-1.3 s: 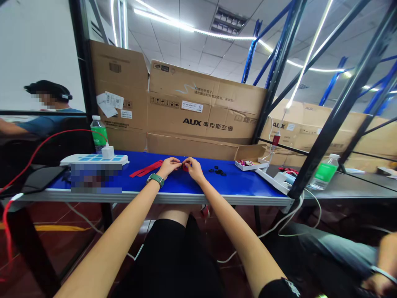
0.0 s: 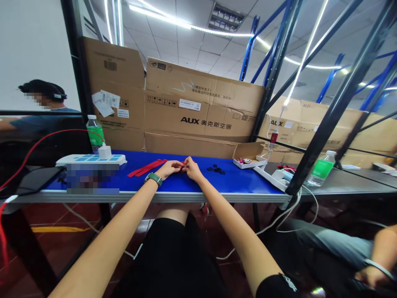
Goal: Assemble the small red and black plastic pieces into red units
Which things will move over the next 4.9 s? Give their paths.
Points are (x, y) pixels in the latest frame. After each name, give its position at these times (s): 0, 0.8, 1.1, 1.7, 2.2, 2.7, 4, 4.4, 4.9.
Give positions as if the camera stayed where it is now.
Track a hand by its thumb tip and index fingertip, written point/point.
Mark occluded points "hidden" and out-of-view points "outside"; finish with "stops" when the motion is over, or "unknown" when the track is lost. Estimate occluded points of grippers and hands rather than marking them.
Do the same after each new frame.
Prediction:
black plastic buckle piece: hidden hidden hidden hidden hidden hidden (210, 159) (193, 153) (182, 161)
left hand: (183, 171)/(183, 166) (184, 169)/(184, 165) (182, 166)/(180, 162) (176, 166)/(177, 163) (176, 166)/(176, 164) (170, 165)/(171, 164) (188, 174)/(189, 173) (185, 172)/(187, 171) (180, 164)/(177, 162)
right hand: (184, 169)/(185, 164) (183, 168)/(185, 164) (179, 170)/(180, 164) (178, 171)/(180, 167) (178, 171)/(179, 168) (197, 160)/(195, 158) (210, 159)/(209, 160) (193, 154)/(193, 156) (182, 165)/(181, 164)

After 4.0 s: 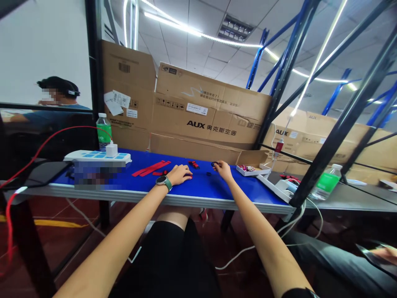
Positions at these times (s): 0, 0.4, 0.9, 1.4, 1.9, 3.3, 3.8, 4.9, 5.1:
red webbing strap: (186, 177) (186, 172) (183, 166) (186, 168) (187, 173) (186, 169) (186, 168) (186, 171) (185, 172)
black plastic buckle piece: (214, 164) (197, 157) (186, 164) (188, 167) (191, 172) (186, 165) stops
left hand: (191, 178)/(193, 176) (188, 175)/(190, 175) (184, 167)/(181, 165) (187, 169)/(186, 167) (187, 176)/(185, 169) (184, 167)/(184, 167) stops
right hand: (214, 164)/(213, 164) (197, 158)/(197, 160) (186, 168)/(185, 167) (186, 170)/(187, 167) (195, 170)/(194, 167) (189, 168)/(187, 172) (189, 169)/(187, 172) (188, 169)/(184, 166) (187, 170)/(186, 170)

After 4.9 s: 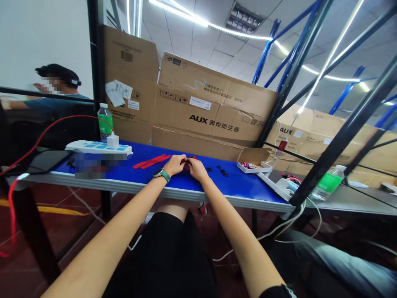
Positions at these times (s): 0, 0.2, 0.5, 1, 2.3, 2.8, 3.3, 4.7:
red webbing strap: (187, 166) (187, 166) (186, 166) (191, 161) (186, 157) (187, 158) (188, 158) (188, 163)
right hand: (190, 164)/(186, 160) (188, 164)/(188, 164) (190, 162)/(190, 163) (195, 156)/(197, 157) (192, 157)/(192, 159) stops

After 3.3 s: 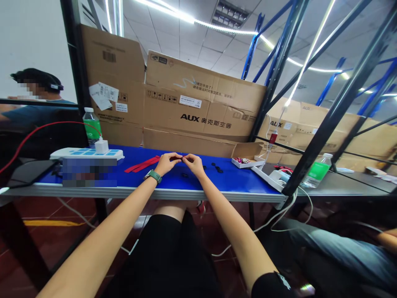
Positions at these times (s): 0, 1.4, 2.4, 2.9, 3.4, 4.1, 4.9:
red webbing strap: (181, 158) (181, 163) (181, 160) (183, 161) (181, 163) (195, 156) (194, 161)
black plastic buckle piece: (182, 158) hidden hidden (184, 161) (183, 163) (197, 156) (196, 158)
left hand: (183, 161)/(182, 159) (180, 160)/(182, 161) (185, 162)/(183, 158) (184, 164)/(182, 161) (183, 168)/(184, 164) (184, 167)/(183, 166) (180, 168)/(181, 167)
right hand: (183, 159)/(183, 160) (184, 158)/(183, 158) (182, 162)/(186, 157) (185, 164)/(186, 157) (188, 165)/(184, 160) (198, 158)/(199, 156) (204, 159)/(204, 157)

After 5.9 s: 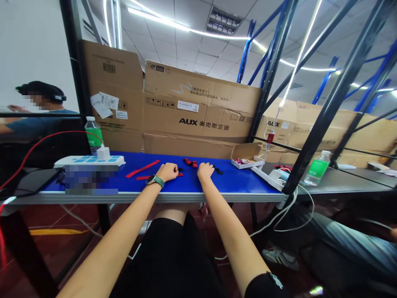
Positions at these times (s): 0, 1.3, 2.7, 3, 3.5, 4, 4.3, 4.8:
red webbing strap: (159, 175) (182, 173) stops
black plastic buckle piece: (176, 169) (183, 161) hidden hidden (185, 160) (175, 163) (174, 165) (187, 163)
left hand: (177, 172)/(177, 173) (182, 166)/(182, 162) (174, 168)/(179, 170) (179, 172)/(186, 173) (184, 167)/(186, 160) (177, 162)/(180, 163) (176, 165)/(177, 166) (185, 169)/(188, 162)
right hand: (202, 168)/(203, 167) (188, 160)/(187, 159) (211, 166)/(211, 166) (208, 164)/(208, 162) (188, 160)/(190, 154) (198, 163)/(195, 160) (218, 171)/(216, 170) (194, 167)/(195, 164)

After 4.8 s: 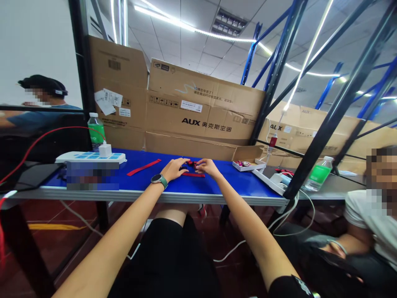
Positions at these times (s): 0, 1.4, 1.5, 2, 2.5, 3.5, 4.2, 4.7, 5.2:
red webbing strap: (189, 175) (198, 172) (199, 172) (200, 173) (199, 177) (183, 176) stops
black plastic buckle piece: (189, 163) (177, 157) (177, 158) (180, 161) (183, 161) (189, 162) (183, 161) stops
left hand: (187, 169)/(190, 162) (175, 159)/(176, 160) (176, 160)/(176, 161) (179, 162)/(178, 163) (180, 164)/(183, 163) (185, 166)/(187, 166) (182, 163)/(184, 164) stops
right hand: (196, 168)/(197, 164) (184, 160)/(183, 162) (183, 162)/(183, 163) (183, 164)/(183, 166) (184, 161)/(180, 161) (195, 158)/(195, 155) (186, 162)/(184, 161) stops

